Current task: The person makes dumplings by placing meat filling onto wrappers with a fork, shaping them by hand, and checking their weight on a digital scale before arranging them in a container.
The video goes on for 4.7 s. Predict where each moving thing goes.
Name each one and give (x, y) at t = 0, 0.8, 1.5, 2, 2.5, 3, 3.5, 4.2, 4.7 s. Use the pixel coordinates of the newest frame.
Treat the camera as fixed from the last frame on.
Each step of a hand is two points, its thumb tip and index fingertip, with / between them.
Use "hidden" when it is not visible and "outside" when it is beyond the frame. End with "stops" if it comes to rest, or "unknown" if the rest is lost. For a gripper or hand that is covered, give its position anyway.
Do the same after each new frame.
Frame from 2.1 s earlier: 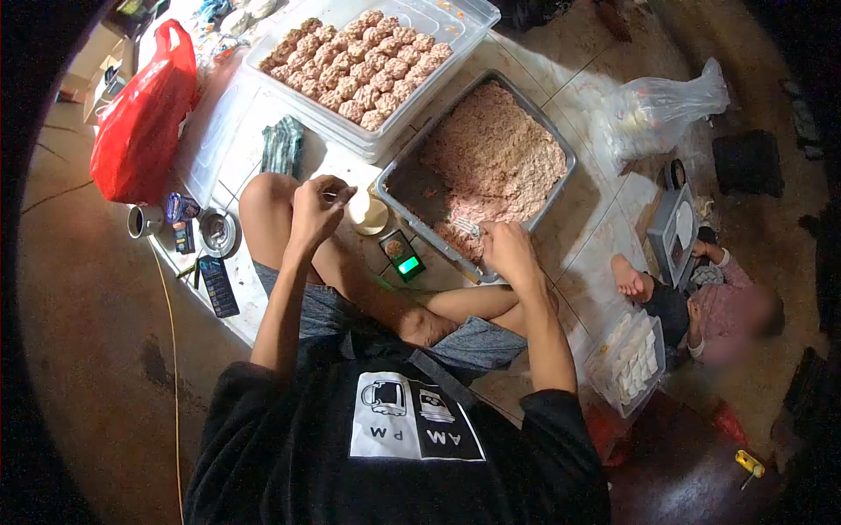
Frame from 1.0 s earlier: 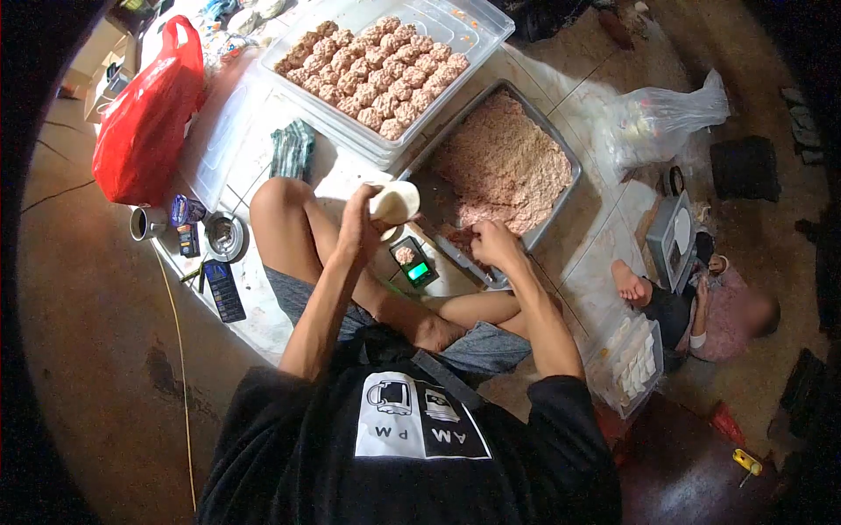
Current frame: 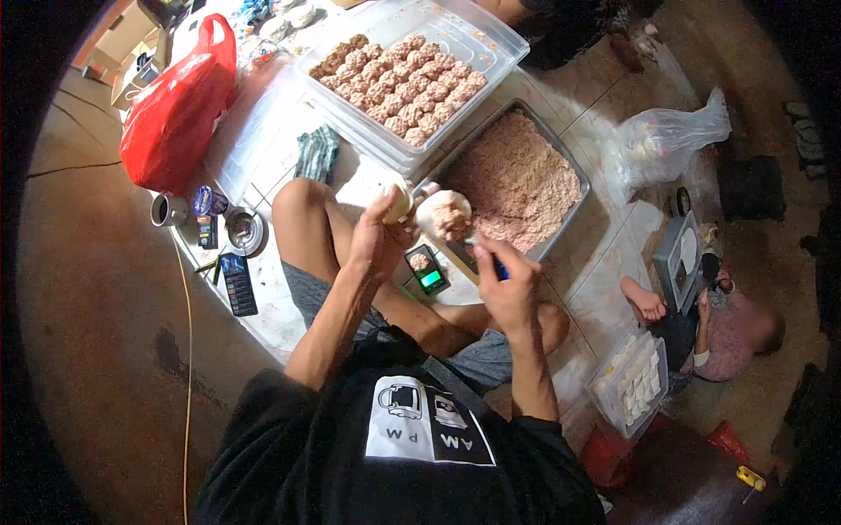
metal fork with blue handle: (481, 249) (495, 259) (491, 270) (507, 267) (557, 244) (565, 227) (539, 271) (541, 283) (549, 301)
dumpling wrapper with meat filling: (398, 203) (467, 229) (444, 222) (442, 249) (441, 255) (474, 258) (470, 244) (505, 252) (467, 240)
left hand: (388, 189)/(411, 185) (490, 251)/(488, 236) (406, 195)/(458, 203) (425, 198)/(464, 241) (425, 201)/(469, 239) (497, 276)/(493, 256) (494, 262)/(485, 242) (519, 287)/(497, 257) (516, 273)/(492, 246)
right hand: (482, 249)/(482, 238) (501, 272)/(502, 261) (494, 272)/(494, 265) (512, 283)/(509, 274) (530, 253)/(539, 244) (561, 232)/(562, 221) (547, 284)/(546, 273) (545, 293)/(542, 291) (542, 311)/(536, 311)

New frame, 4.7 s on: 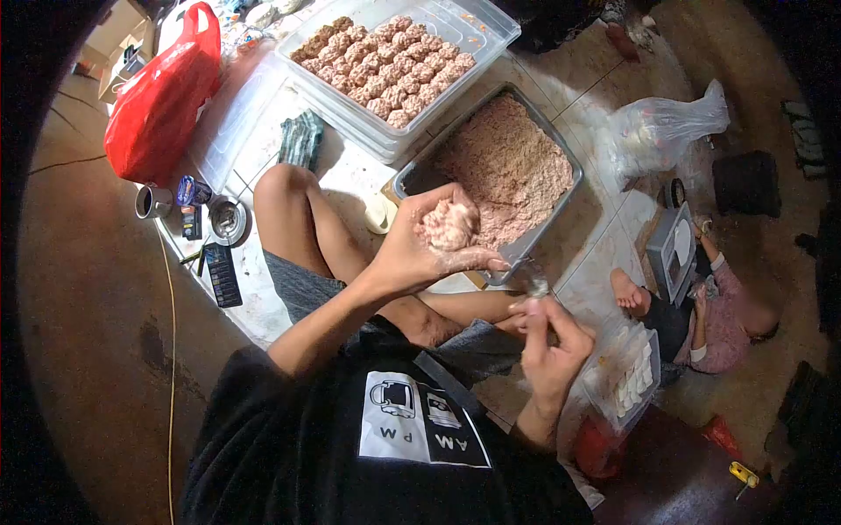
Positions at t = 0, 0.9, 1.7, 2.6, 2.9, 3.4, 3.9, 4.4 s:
metal fork with blue handle: (537, 291) (500, 287) (533, 197) (581, 269) (530, 290) (504, 288) (539, 209) hidden
dumpling wrapper with meat filling: (448, 224) (480, 244) (453, 242) (468, 251) (470, 247) (475, 242) (464, 231) (452, 199)
left hand: (501, 261)/(476, 231) (476, 260)/(458, 243) (486, 255)/(471, 233) (493, 284)/(484, 249) (474, 268)/(458, 241) (490, 223)/(483, 200) (486, 238)/(453, 236) (485, 219)/(459, 192)
right hand: (530, 301)/(524, 301) (508, 297)/(516, 298) (539, 201)/(542, 196) (579, 278)/(585, 271) (532, 296)/(536, 277) (509, 301)/(511, 290) (538, 219)/(543, 217) (491, 228)/(494, 205)

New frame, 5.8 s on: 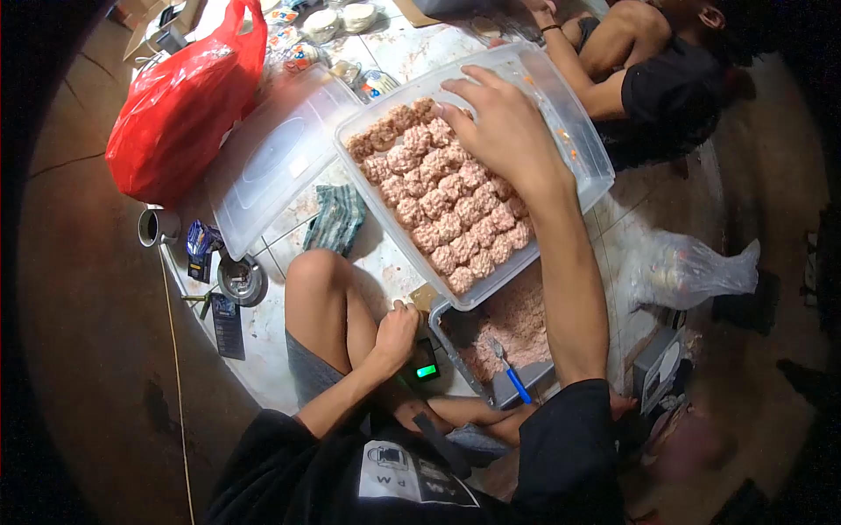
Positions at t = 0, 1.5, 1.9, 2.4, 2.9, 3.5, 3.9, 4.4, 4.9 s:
shaped meat dumpling: hidden (524, 326) (447, 97) stops
left hand: (403, 328)/(405, 316) (404, 330)/(403, 319) (409, 330)/(407, 322) (409, 335)/(409, 318) (409, 320)/(409, 311) (417, 310)/(418, 301) (416, 315)/(417, 304) (412, 312)/(412, 307) (391, 314)/(398, 296)
right hand: (445, 101)/(456, 81) (524, 341)/(538, 302) (446, 60)/(454, 86) (545, 114)/(556, 95) (500, 379)/(506, 371) (520, 372)/(522, 369) (505, 380)/(514, 376) (505, 381)/(504, 375) (505, 386)/(502, 381)

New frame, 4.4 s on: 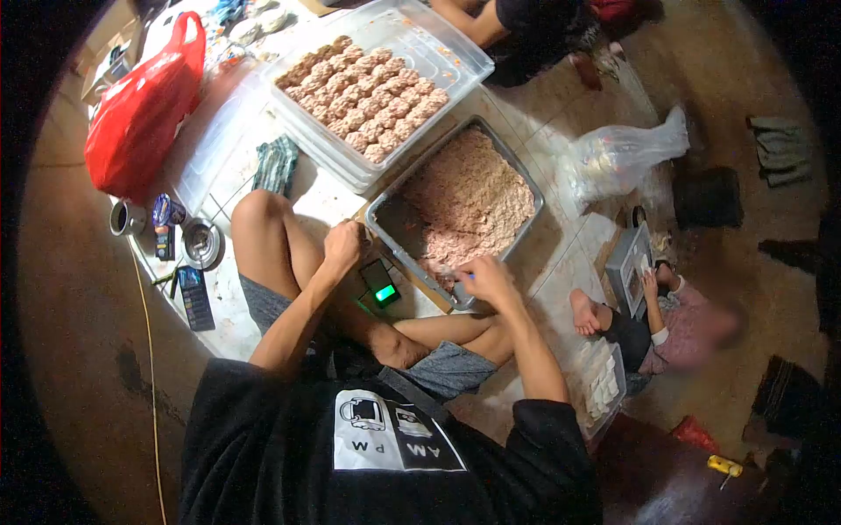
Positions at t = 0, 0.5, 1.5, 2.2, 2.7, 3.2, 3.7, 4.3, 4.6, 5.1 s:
metal fork with blue handle: (457, 274) (459, 268) (477, 278) (496, 237) (495, 257) (475, 269) (480, 257) (452, 275) (485, 263) (442, 275)
dumpling wrapper with meat filling: hidden (338, 200) (439, 246) (418, 231) (421, 231) (413, 227) (394, 222) (419, 228) (405, 222) (401, 238)
left hand: (356, 234)/(355, 231) (320, 195)/(327, 186) (448, 239)/(454, 241) (410, 206)/(424, 207) (421, 208)/(432, 200) (419, 214)/(424, 199) (396, 207)/(405, 195) (428, 224)/(434, 212) (411, 212)/(416, 200) (372, 201)/(427, 219)
right hand: (461, 275)/(460, 271) (459, 271)/(456, 270) (483, 288)/(481, 272) (500, 243)/(500, 232) (498, 270)/(497, 257) (482, 269)/(477, 264) (483, 260)/(491, 261) (456, 272)/(449, 284) (484, 264)/(480, 271) (444, 277)/(446, 278)

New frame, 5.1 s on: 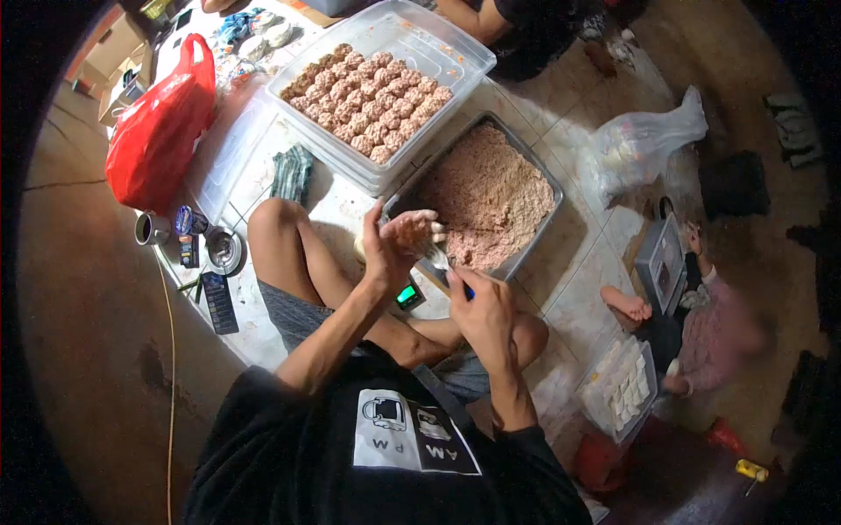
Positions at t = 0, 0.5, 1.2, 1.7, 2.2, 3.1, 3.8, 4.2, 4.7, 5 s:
metal fork with blue handle: (451, 272) (442, 277) (476, 264) (494, 271) (486, 290) (514, 287) (488, 303) (505, 286) (513, 231) (550, 249)
dumpling wrapper with meat filling: (409, 236) (400, 246) (444, 270) (440, 264) (431, 260) (442, 261) (433, 248) (434, 257) (442, 250) (441, 247)
left hand: (378, 201)/(434, 216) (360, 208)/(417, 220) (422, 224)/(451, 230) (446, 278)/(437, 250) (449, 273)/(442, 253) (468, 286)/(448, 257) (466, 273)/(432, 244) (445, 254)/(427, 246) (470, 263)/(458, 251) (471, 267)/(453, 259)
right hand: (454, 274)/(457, 276) (450, 278)/(452, 276) (461, 262)/(464, 272) (489, 280)/(486, 267) (502, 299)/(497, 287) (513, 306)/(509, 301) (493, 307)/(494, 301) (506, 288)/(500, 290) (516, 231)/(518, 231) (554, 249)/(554, 253)

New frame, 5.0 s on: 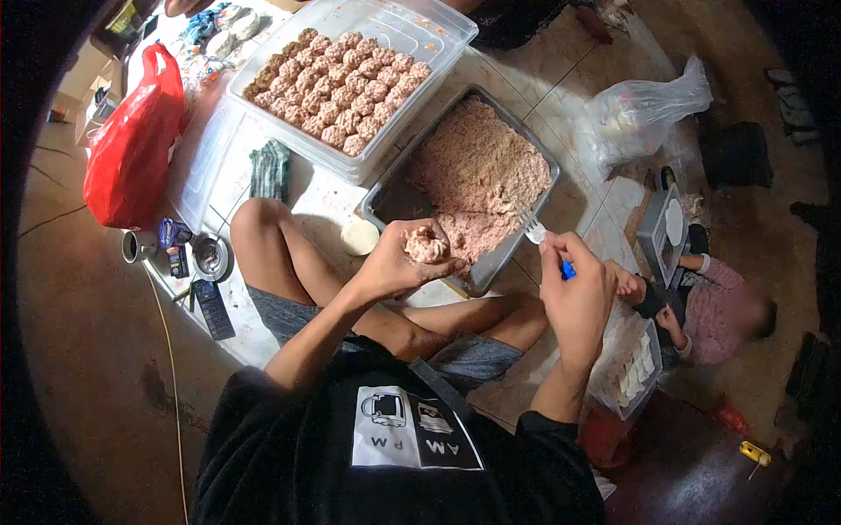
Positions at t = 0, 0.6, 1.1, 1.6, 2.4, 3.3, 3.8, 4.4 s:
metal fork with blue handle: (545, 243) (498, 310) (479, 317) (508, 229) (484, 317) (453, 290) (465, 314) (530, 255)
dumpling wrapper with meat filling: (424, 244) (416, 261) (434, 280) (391, 255) (426, 269) (415, 263) (403, 280) (360, 216)
left hand: (459, 265)/(440, 257) (449, 292)/(425, 273) (438, 287)/(437, 269) (434, 273)/(410, 263) (419, 286)/(417, 258) (423, 286)/(415, 260) (423, 254)/(421, 214) (396, 215)/(367, 231)
right hand: (550, 243)/(550, 246) (502, 312)/(508, 312) (486, 322)/(490, 314) (508, 221)/(512, 222) (487, 325)/(489, 314) (462, 305)/(468, 299) (458, 328)/(468, 322) (525, 268)/(530, 264)

